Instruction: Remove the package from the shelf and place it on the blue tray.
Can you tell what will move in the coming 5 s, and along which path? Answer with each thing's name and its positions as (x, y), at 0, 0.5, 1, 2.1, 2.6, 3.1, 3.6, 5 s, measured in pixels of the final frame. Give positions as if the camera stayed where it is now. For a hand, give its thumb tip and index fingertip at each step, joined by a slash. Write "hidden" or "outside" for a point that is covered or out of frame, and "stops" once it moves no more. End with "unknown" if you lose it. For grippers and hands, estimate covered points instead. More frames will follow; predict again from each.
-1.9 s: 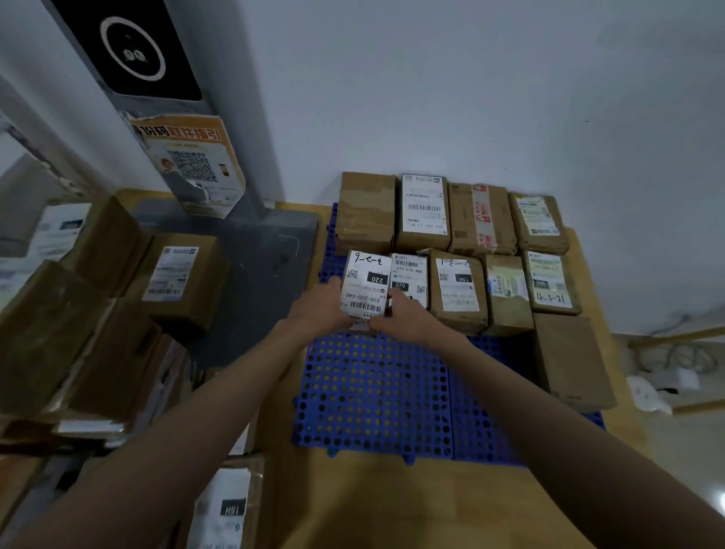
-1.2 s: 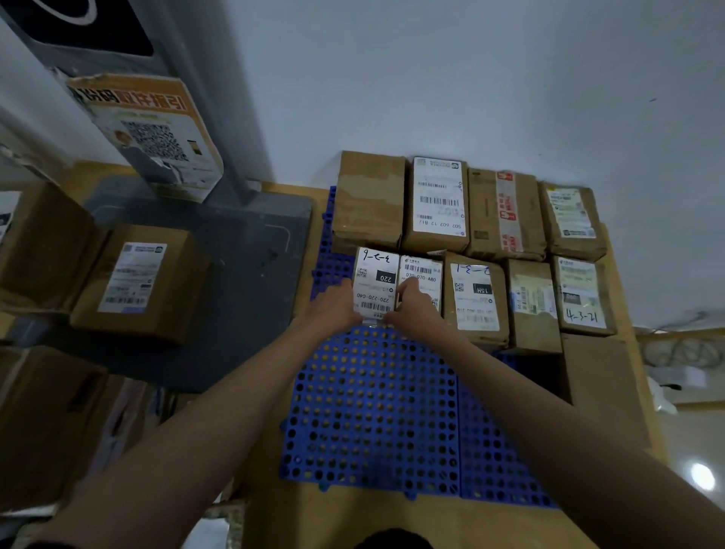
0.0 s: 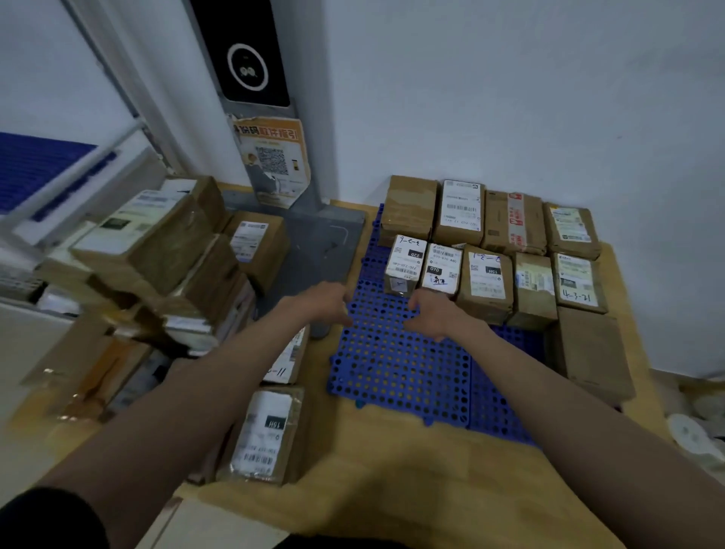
brown box with 15H label: (265, 435) (265, 435) (265, 435) (294, 439) (378, 418) (475, 394) (526, 370) (529, 352)
left hand: (355, 321)/(350, 300) (288, 411)/(280, 375) (252, 476)/(248, 430) (255, 500)/(254, 420) (329, 480)/(343, 400) (441, 442)/(455, 376) (520, 410)/(517, 348) (527, 379)/(508, 321)
right hand: (403, 324)/(412, 312) (358, 406)/(364, 389) (298, 462)/(309, 438) (278, 498)/(308, 460) (364, 478)/(373, 464) (481, 461)/(505, 424) (556, 427)/(562, 389) (563, 390)/(574, 361)

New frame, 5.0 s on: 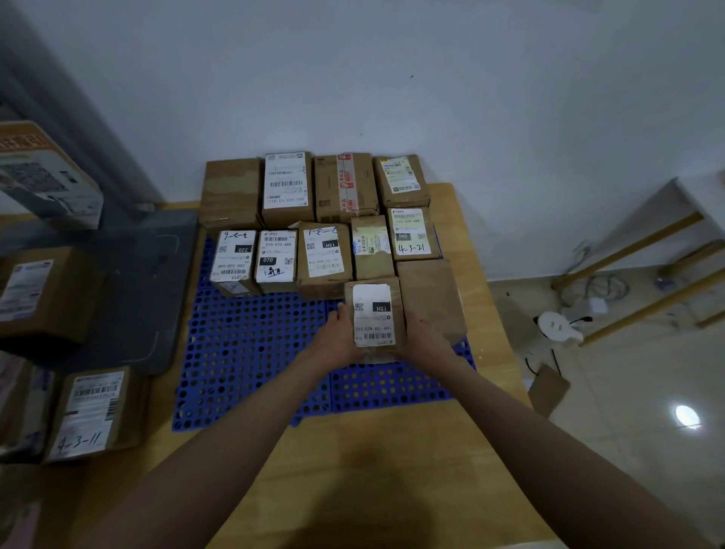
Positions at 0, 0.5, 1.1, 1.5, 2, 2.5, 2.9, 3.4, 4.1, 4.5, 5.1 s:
brown box with pink torn label: (23, 509) (23, 509) (23, 509) (23, 509) (4, 514) (18, 512) (10, 530) (64, 544) (226, 461) (279, 387) (305, 328)
left hand: (364, 352)/(339, 297) (314, 378)/(307, 337) (162, 476)/(162, 439) outside/(11, 514) outside outside outside outside outside/(157, 489) (244, 454)/(226, 406) (290, 370)/(269, 335)
right hand: (396, 352)/(406, 319) (356, 371)/(360, 339) (218, 445)/(220, 398) (86, 533)/(101, 477) outside/(15, 544) outside outside outside outside/(229, 476) (274, 460)/(292, 394) (311, 368)/(325, 329)

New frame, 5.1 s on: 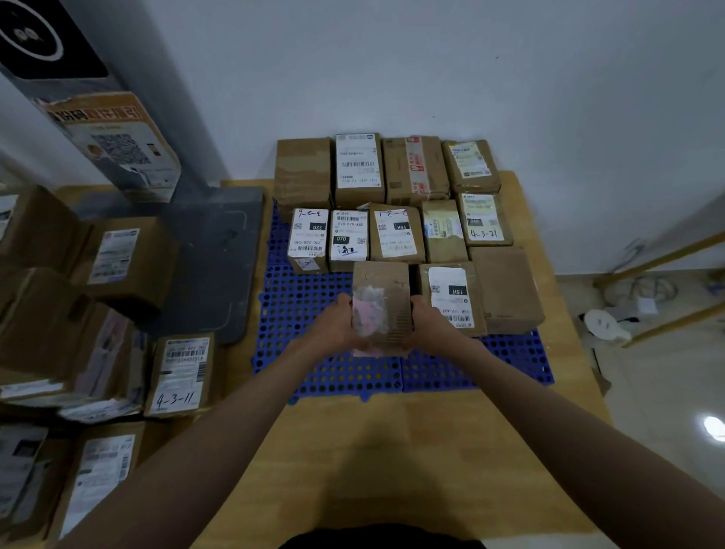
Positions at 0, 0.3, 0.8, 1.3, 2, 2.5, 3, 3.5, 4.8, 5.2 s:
brown box with pink torn label: (381, 307) (388, 308) (392, 308) stops
box with orange tape: (17, 470) (17, 470) (17, 470) (17, 470) (17, 470) (17, 470) (2, 456) (3, 449) (286, 399) (321, 354)
left hand: (377, 345)/(352, 310) (384, 342)/(362, 304) (379, 343)/(364, 300) (350, 345)/(337, 314) (195, 439)/(178, 408) outside/(19, 515) outside outside (260, 475)/(252, 421) (317, 407)/(293, 357)
right hand: (397, 345)/(407, 308) (415, 336)/(418, 304) (423, 338)/(420, 300) (397, 338)/(403, 296) (240, 420)/(238, 384) (81, 528)/(92, 474) outside outside (278, 472)/(290, 424) (323, 397)/(331, 375)

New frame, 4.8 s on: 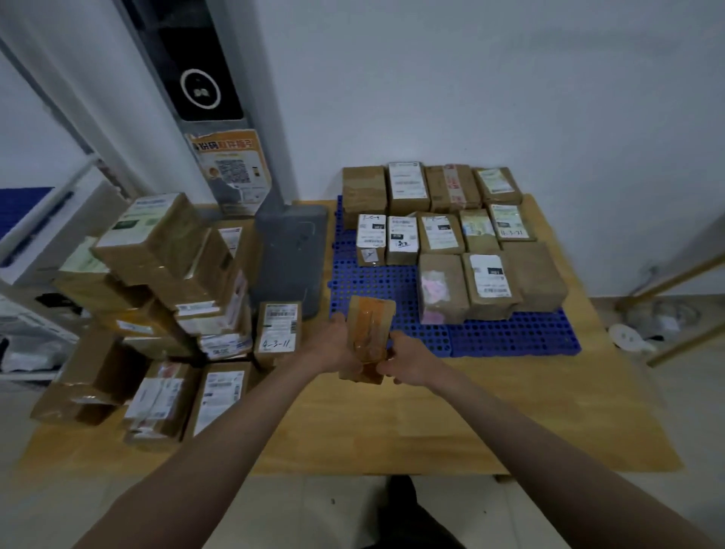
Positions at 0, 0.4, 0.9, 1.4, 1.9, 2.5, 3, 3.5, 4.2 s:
box with orange tape: (368, 336) (390, 311) (396, 283) (403, 275) stops
small box marked 4-3-11: (278, 332) (278, 332) (278, 332) (278, 332) (278, 332) (278, 332) (278, 332) (280, 328) (302, 319)
left hand: (364, 369)/(353, 337) (398, 333)/(374, 305) (407, 295)/(389, 278) (407, 289)/(385, 268) (406, 290)/(388, 273) (349, 317)/(337, 307) (285, 370)/(267, 356) (279, 371)/(259, 344) (301, 353)/(280, 321)
right hand: (377, 366)/(381, 340) (401, 328)/(405, 315) (394, 295)/(402, 285) (406, 278)/(411, 273) (411, 276)/(420, 264) (382, 309)/(379, 299) (319, 356)/(323, 341) (289, 356)/(296, 336) (316, 343)/(318, 332)

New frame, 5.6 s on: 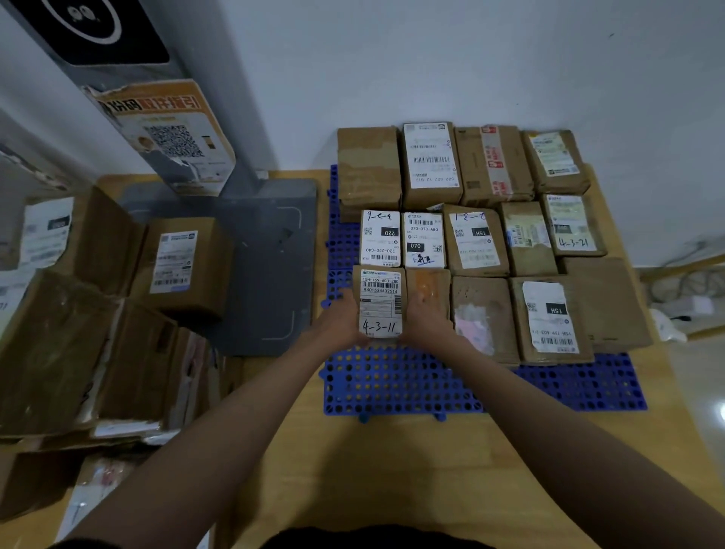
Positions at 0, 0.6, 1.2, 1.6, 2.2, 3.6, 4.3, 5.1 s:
small flat box with red-printed tape: (100, 492) (100, 492) (100, 492) (124, 489) (138, 483) (499, 429) (606, 391) (600, 367)
left hand: (369, 344)/(348, 293) (344, 381)/(327, 345) (198, 543)/(177, 530) outside/(55, 529) outside/(83, 526) (487, 508)/(498, 472) (597, 406)/(603, 381) (592, 420)/(595, 383)
right hand: (395, 343)/(421, 286) (380, 364)/(388, 341) (258, 509)/(264, 477) (166, 541)/(187, 499) outside/(108, 536) (515, 517)/(520, 485) (609, 431)/(606, 412) (615, 413)/(608, 407)

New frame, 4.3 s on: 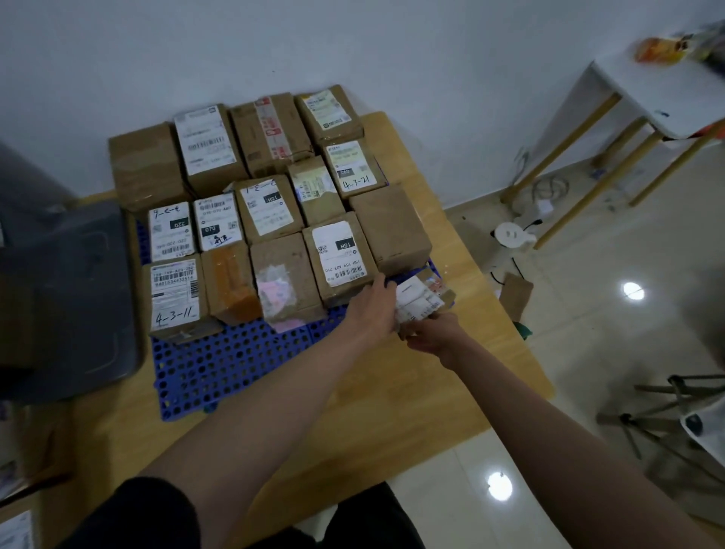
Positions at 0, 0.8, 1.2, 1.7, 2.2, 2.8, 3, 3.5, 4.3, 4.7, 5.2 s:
small flat box with red-printed tape: (420, 300) (415, 282) stops
brown box with long white label: (17, 526) (17, 526) (17, 526) (17, 526) (17, 526) outside outside (121, 493) (257, 311) (288, 217) (326, 138)
left hand: (387, 314)/(388, 291) (390, 327)/(390, 296) (318, 342)/(307, 336) (106, 471)/(95, 461) outside outside outside outside/(51, 503) (229, 385)/(225, 305) (266, 280)/(268, 213) (324, 175)/(313, 129)
right hand: (402, 330)/(406, 316) (409, 314)/(408, 312) (323, 346)/(331, 338) (124, 461)/(127, 433) outside outside outside outside/(114, 511) (253, 378)/(246, 324) (307, 272)/(295, 236) (349, 170)/(345, 144)

